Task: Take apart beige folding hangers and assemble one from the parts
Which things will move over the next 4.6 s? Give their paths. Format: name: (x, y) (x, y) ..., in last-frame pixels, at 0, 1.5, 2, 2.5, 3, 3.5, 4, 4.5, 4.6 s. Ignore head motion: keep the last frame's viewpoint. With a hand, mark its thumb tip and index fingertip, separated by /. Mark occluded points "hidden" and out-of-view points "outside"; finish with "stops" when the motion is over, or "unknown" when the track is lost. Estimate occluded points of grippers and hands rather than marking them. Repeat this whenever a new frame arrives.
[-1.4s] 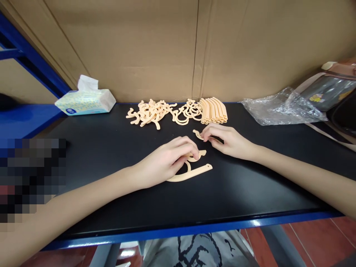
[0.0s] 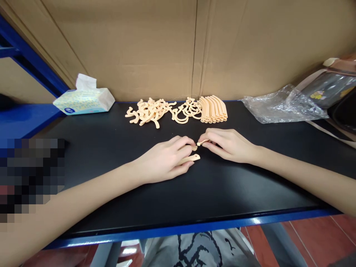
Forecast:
beige folding hanger: (190, 157) (194, 152) (195, 150) (193, 149) (191, 150) (193, 152) stops
small beige S-shaped hanger clip: (202, 142) (206, 144) (207, 145) (206, 144) (207, 150) (206, 147) (208, 150) stops
left hand: (191, 163)/(193, 156) (195, 160)/(197, 155) (196, 159)/(200, 154) (196, 157)/(199, 153) (195, 158)/(197, 154) (196, 160)/(199, 156) stops
right hand: (206, 146)/(201, 144) (206, 150)/(204, 149) (205, 154)/(203, 151) (204, 153)/(200, 150) (205, 152)/(208, 154) (201, 156)/(206, 154) (202, 156)/(210, 157) (202, 156)/(209, 154) (202, 157)/(208, 154)

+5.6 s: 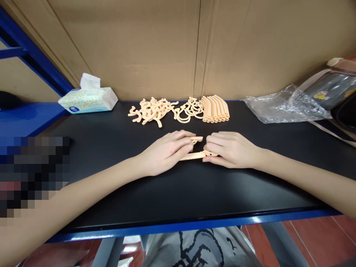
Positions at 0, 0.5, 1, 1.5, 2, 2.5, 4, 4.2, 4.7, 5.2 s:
beige folding hanger: (193, 152) (189, 150) (188, 147) (188, 149) (187, 148) (194, 146) (182, 149) (156, 139) (153, 135) (151, 136)
small beige S-shaped hanger clip: (207, 151) (204, 139) (203, 132) (198, 147) (195, 153) (200, 143) hidden hidden hidden hidden
left hand: (192, 149)/(193, 154) (187, 142)/(192, 143) (181, 135)/(183, 133) (180, 134)/(183, 129) (175, 133)/(187, 123) (181, 146)/(194, 144) (181, 161)/(181, 142) (158, 146)/(158, 133) (156, 140)/(158, 128) (149, 119)/(145, 119)
right hand: (205, 159)/(211, 155) (214, 147)/(207, 151) (219, 137)/(210, 145) (206, 164)/(203, 147) (208, 160)/(198, 153) (208, 139)/(204, 129) (209, 139)/(205, 140) (208, 141)/(204, 143) (207, 146)/(202, 149) (207, 147)/(202, 149)

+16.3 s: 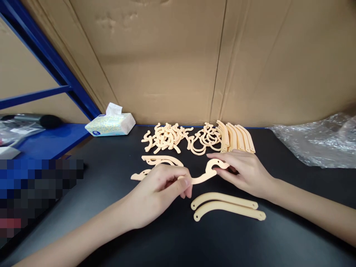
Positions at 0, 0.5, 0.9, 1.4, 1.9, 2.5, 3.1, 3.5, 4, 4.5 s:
long curved beige hanger arm: (224, 197) (224, 197) (224, 197) (224, 197) (224, 197) (235, 208) (224, 205) (222, 213) (216, 214) (216, 214)
long curved beige hanger arm: (228, 207) (228, 207) (228, 207) (228, 207) (228, 207) (239, 219) (228, 214) (227, 223) (222, 225) (222, 225)
small beige S-shaped hanger clip: (206, 175) (204, 178) (203, 182) (205, 186) stops
beige hanger hook: hidden hidden hidden (206, 128) (204, 116) (237, 177) (233, 182) (239, 187) (240, 190) (238, 186)
left hand: (193, 177)/(188, 201) (188, 183)/(183, 189) (186, 185)/(187, 184) (187, 193)/(191, 190) (206, 221)/(218, 204) (213, 235)/(226, 214) (208, 238)/(217, 212) (201, 226)/(216, 223) (205, 227)/(211, 198) (195, 206)/(207, 202)
right hand: (216, 168)/(209, 159) (214, 170)/(206, 161) (211, 174)/(206, 166) (202, 127)/(212, 128) (203, 116)/(209, 121) (244, 181)/(235, 182) (238, 188)/(238, 193) (242, 190)/(259, 204) (244, 190)/(264, 206) (242, 189)/(261, 202)

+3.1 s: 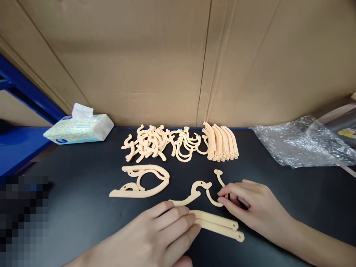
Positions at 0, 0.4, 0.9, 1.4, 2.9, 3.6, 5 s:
long curved beige hanger arm: (210, 218) (208, 226) (203, 231) stops
long curved beige hanger arm: (214, 228) (212, 237) (208, 240) stops
beige hanger hook: (219, 190) (224, 195) (225, 197) (224, 193) (223, 193) (223, 193) (222, 198)
small beige S-shaped hanger clip: hidden hidden hidden hidden (145, 151) (129, 140) (197, 214)
left hand: (195, 261)/(204, 229) (188, 247)/(203, 240) (192, 249)/(197, 214) (181, 225)/(193, 218) (147, 153)/(139, 158) (113, 144)/(121, 140) (171, 219)/(178, 219)
right hand: (223, 196)/(224, 200) (226, 198)/(242, 211) (228, 198)/(245, 211) (227, 196)/(243, 207) (225, 196)/(236, 205) (226, 198)/(235, 206) (225, 207)/(212, 200)

